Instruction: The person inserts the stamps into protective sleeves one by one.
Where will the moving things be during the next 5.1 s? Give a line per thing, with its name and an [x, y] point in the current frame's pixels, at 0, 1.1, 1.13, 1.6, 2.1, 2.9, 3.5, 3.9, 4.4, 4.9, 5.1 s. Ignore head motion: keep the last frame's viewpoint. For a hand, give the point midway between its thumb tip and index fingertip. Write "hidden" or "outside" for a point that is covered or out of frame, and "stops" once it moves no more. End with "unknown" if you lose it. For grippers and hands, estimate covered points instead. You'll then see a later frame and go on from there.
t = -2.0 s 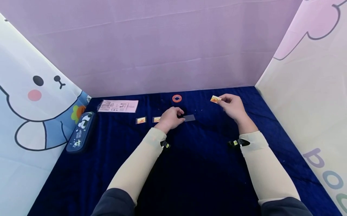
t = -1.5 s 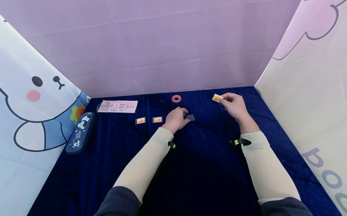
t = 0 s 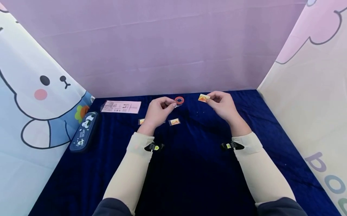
yellow and orange stamp: [204, 98] [190, 101] [190, 101] [189, 101] [189, 101] [188, 102] [187, 103] stops
right hand: [205, 99] [192, 102] [192, 102] [191, 102] [192, 101] [190, 102] [189, 103] [188, 104] stops

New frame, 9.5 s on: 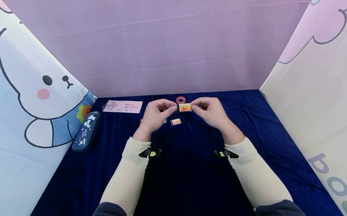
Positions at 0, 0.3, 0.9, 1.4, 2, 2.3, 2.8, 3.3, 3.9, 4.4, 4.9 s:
yellow and orange stamp: [185, 107] [185, 108] [185, 109] [185, 109] [184, 109] [184, 109] [187, 112] [187, 114] [190, 116] [190, 119] [191, 121]
clear plastic stamp sleeve: [183, 108] [183, 108] [183, 109] [184, 109] [183, 109] [184, 109] [187, 112] [187, 114] [190, 116] [190, 119] [191, 121]
left hand: [175, 106] [176, 107] [177, 108] [177, 108] [177, 108] [177, 109] [180, 111] [182, 113] [185, 116] [186, 118] [186, 120]
right hand: [190, 107] [190, 107] [190, 108] [190, 107] [190, 106] [196, 102] [206, 98] [214, 95] [219, 93] [225, 92] [227, 91]

